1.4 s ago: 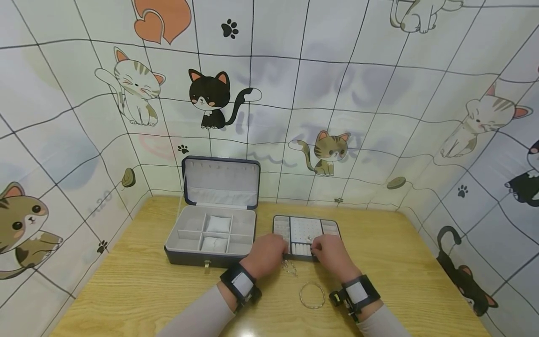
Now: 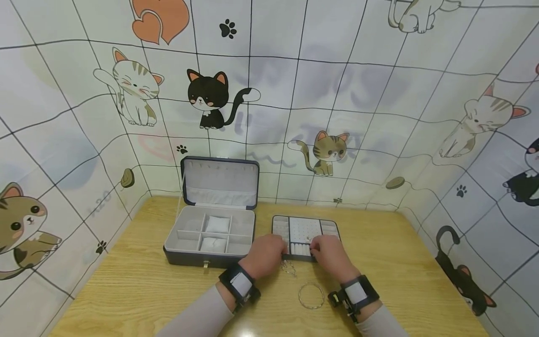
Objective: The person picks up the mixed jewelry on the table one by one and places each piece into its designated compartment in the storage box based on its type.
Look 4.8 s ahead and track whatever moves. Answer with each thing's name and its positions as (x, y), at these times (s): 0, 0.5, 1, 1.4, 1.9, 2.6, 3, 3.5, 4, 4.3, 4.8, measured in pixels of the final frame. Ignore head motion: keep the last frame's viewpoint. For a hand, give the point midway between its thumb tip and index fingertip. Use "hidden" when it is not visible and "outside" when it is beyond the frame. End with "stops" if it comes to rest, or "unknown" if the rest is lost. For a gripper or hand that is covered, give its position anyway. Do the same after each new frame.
thin silver bangle: (311, 296) (311, 296) (311, 296) (311, 296) (311, 296) (309, 297) (309, 296) (307, 294) (306, 290) (304, 282) (299, 267)
left hand: (286, 253) (286, 254) (286, 254) (286, 254) (286, 254) (285, 255) (286, 254) (285, 254) (286, 254) (285, 255) (283, 242)
right hand: (314, 252) (316, 251) (320, 251) (325, 257) (312, 281) (313, 286) (314, 280) (313, 280) (314, 279) (314, 272) (313, 259)

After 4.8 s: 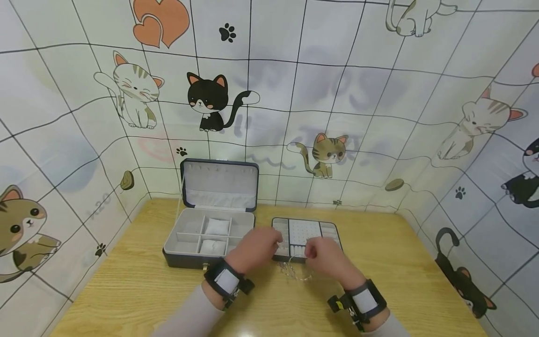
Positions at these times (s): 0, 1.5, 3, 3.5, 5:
thin silver bangle: (299, 269) (287, 249) (245, 228) (231, 225) hidden
left hand: (283, 244) (288, 242) (245, 220) (235, 216) (239, 222)
right hand: (312, 261) (302, 246) (263, 269) (254, 256) (250, 258)

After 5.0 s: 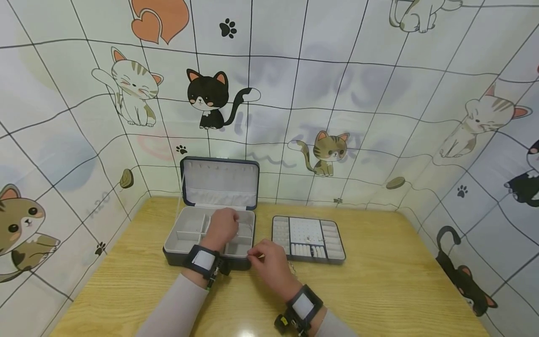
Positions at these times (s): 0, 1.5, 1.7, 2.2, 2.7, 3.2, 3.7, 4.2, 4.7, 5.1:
thin silver chain necklace: (293, 271) (293, 271) (293, 271) (293, 271) (287, 270) (282, 270) (291, 263) (294, 252) (296, 249) (297, 248)
left hand: (240, 221) (254, 221) (257, 223) (264, 228) (266, 230) (267, 232) (283, 242) (299, 261) stops
right hand: (251, 257) (276, 246) (287, 251) (290, 268) (283, 269) (291, 268) (304, 250) (308, 243) stops

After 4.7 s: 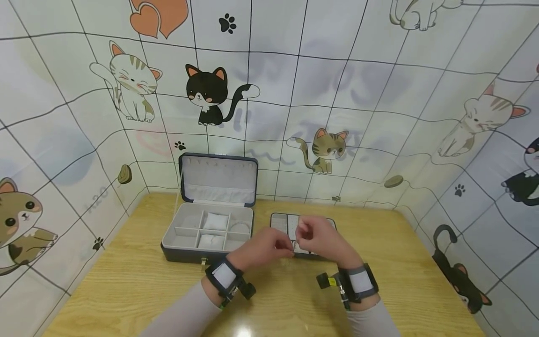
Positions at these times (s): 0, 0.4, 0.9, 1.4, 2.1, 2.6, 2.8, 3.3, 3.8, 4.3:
thin silver chain necklace: (294, 246) (294, 245) (293, 244) (292, 242) (294, 241) (291, 242) (289, 243) (284, 241) (275, 229) (256, 221)
left hand: (297, 255) (298, 256) (297, 254) (295, 250) (295, 246) (288, 239) (285, 238) (279, 230) (272, 217) (259, 207)
right hand: (309, 238) (308, 237) (307, 236) (305, 235) (307, 234) (306, 234) (303, 236) (300, 237) (294, 228) (285, 228)

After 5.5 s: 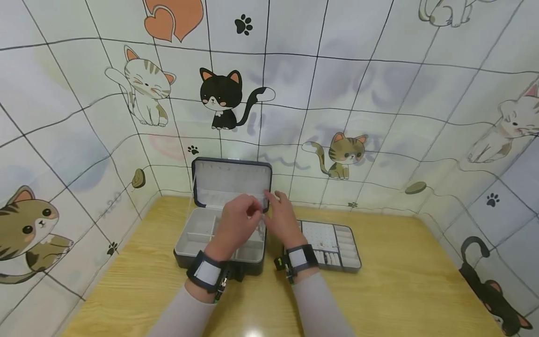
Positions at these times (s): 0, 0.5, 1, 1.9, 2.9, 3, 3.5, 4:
thin silver chain necklace: (259, 225) (254, 225) (252, 223) (253, 224) (251, 222) (251, 222) (249, 222) (247, 219)
left hand: (263, 209) (258, 206) (256, 205) (253, 205) stops

